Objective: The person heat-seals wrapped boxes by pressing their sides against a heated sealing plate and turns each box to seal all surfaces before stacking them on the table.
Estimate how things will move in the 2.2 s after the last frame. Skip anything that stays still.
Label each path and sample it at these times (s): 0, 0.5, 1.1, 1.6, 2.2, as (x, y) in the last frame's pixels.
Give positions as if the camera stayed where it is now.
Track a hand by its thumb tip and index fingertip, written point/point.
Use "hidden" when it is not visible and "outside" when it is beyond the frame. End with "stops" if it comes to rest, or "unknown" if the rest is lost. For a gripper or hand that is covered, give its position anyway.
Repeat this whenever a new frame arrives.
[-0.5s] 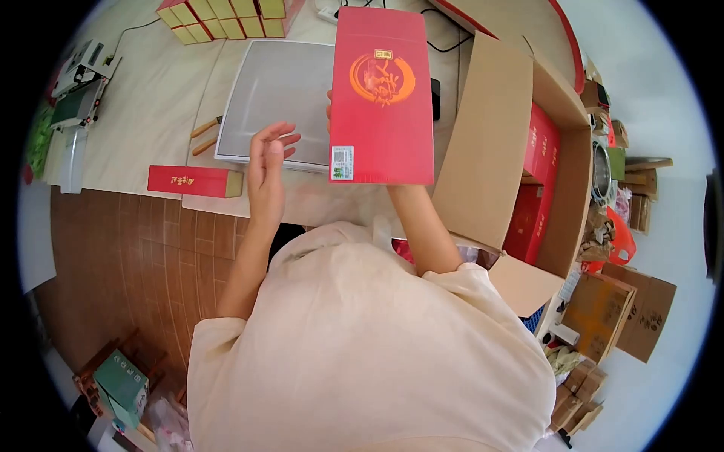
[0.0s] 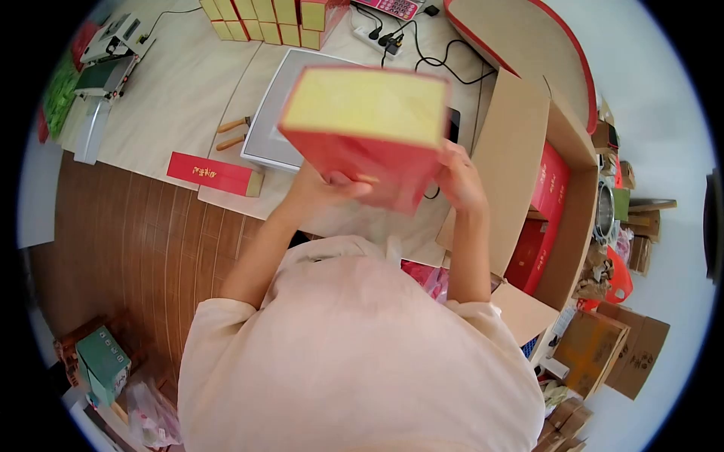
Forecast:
red gift box with gold emblem: (364, 136) (369, 218) (356, 207) (342, 170) (288, 88)
left hand: (364, 188)/(351, 134) (355, 238)/(360, 237) (341, 229)/(346, 228) (320, 179)/(314, 153) (234, 87)/(263, 87)
right hand: (438, 148)/(411, 138) (370, 197)/(388, 169) (335, 167)/(371, 134) (416, 120)/(416, 119) (450, 186)/(432, 173)

